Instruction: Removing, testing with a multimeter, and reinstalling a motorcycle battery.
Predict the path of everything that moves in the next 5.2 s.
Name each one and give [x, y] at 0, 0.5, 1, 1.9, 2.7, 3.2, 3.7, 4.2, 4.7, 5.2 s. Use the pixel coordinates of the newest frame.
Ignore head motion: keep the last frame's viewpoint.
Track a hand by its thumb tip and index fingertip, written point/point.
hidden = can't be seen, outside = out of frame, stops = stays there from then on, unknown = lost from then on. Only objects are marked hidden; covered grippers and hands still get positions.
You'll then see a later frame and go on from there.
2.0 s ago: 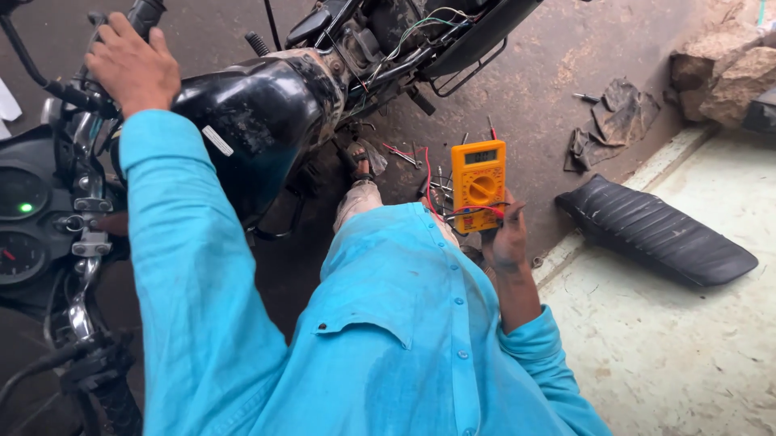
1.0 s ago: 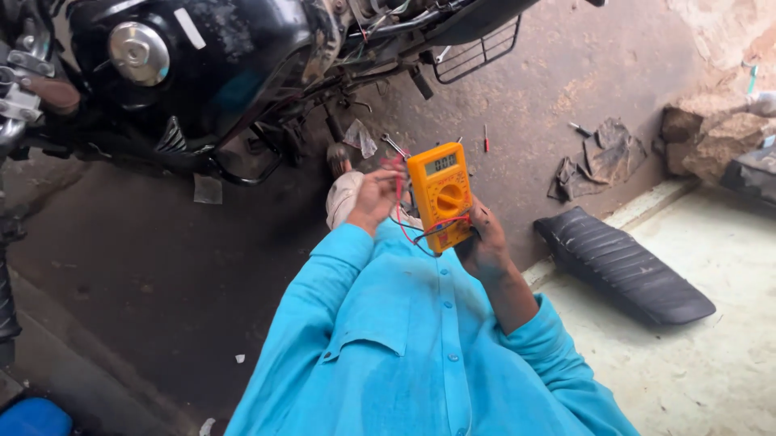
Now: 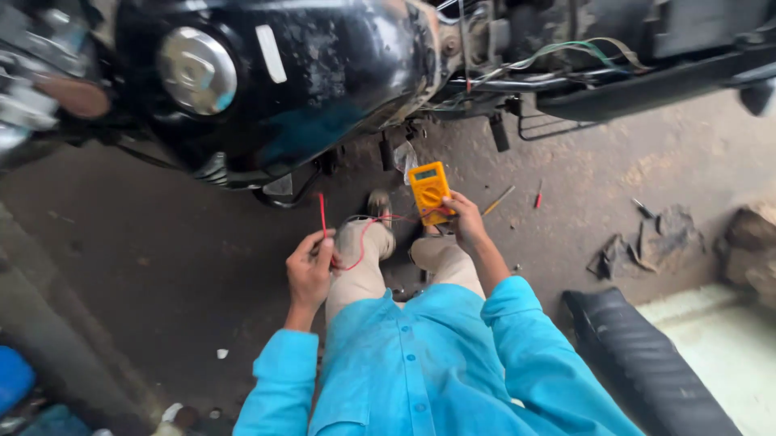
yellow digital multimeter: [432, 194] [394, 146] [395, 171] [399, 156] [410, 150] [392, 146] [392, 151] [390, 160] stops
red test lead with probe: [325, 230] [337, 195] [372, 194] [384, 199] [402, 189] [364, 203] [378, 203] [396, 213] [435, 184] [420, 169]
black test lead with probe: [353, 199] [378, 158] [383, 192] [355, 182] [380, 196] [369, 211] [375, 201] [376, 211] [373, 195] [379, 178]
left hand: [328, 238]/[333, 230] [342, 200]/[344, 195] [383, 198]/[376, 193] [393, 205]/[388, 198] [419, 190]/[408, 188] [362, 210]/[365, 207] [374, 213]/[375, 208] [386, 220]/[388, 217] [374, 207]/[374, 201] [377, 177]/[376, 175]
right hand: [444, 195]/[435, 187] [406, 151]/[401, 146] [405, 175]/[394, 165] [410, 171]/[391, 162] [425, 159]/[404, 160] [403, 147]/[397, 148] [400, 156]/[396, 152] [404, 163]/[401, 167] [435, 151]/[435, 145] [422, 120]/[424, 119]

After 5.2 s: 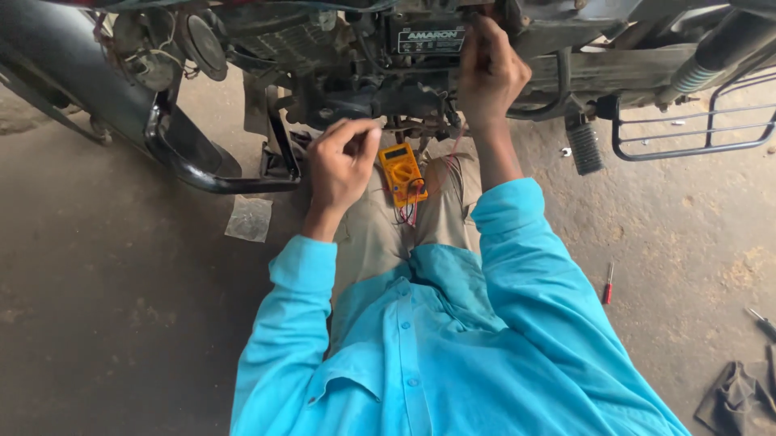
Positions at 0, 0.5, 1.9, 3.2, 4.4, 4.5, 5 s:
yellow digital multimeter: [403, 174] [403, 174] [403, 174] [403, 174] [406, 170] [408, 186] [406, 159]
red test lead with probe: [458, 143] [453, 139] [447, 86] [453, 73] [419, 205] [419, 217] [433, 258]
black test lead with probe: [378, 133] [388, 129] [401, 126] [411, 102] [378, 154] [380, 161] [378, 115]
left hand: [374, 129]/[373, 125] [386, 56]/[385, 42] [380, 41]/[395, 12] [386, 38]/[401, 16] [390, 174]/[389, 176] [391, 181]/[392, 183] [278, 101]/[329, 152]
right hand: [474, 29]/[481, 18] [475, 35]/[476, 4] [486, 21]/[472, 5] [493, 25]/[483, 10] [426, 181]/[420, 177] [431, 196]/[425, 190] [513, 152]/[456, 143]

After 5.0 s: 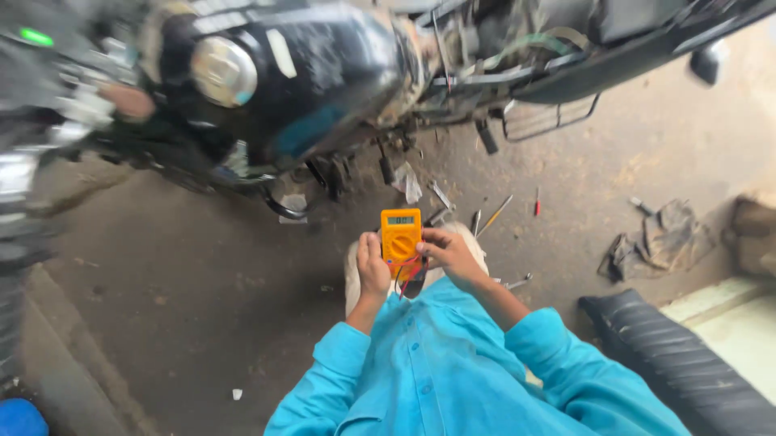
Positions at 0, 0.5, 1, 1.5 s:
yellow digital multimeter: [401, 242] [304, 279] [367, 225] [299, 151]
red test lead with probe: [410, 264] [360, 250] [369, 263] [243, 124]
black test lead with probe: [387, 204] [400, 264] hidden hidden
left hand: [372, 235]/[384, 242] [294, 277]/[278, 274] [332, 208]/[331, 208] [279, 183]/[272, 183]
right hand: [419, 247]/[411, 235] [413, 239]/[407, 229] [379, 166]/[375, 158] outside

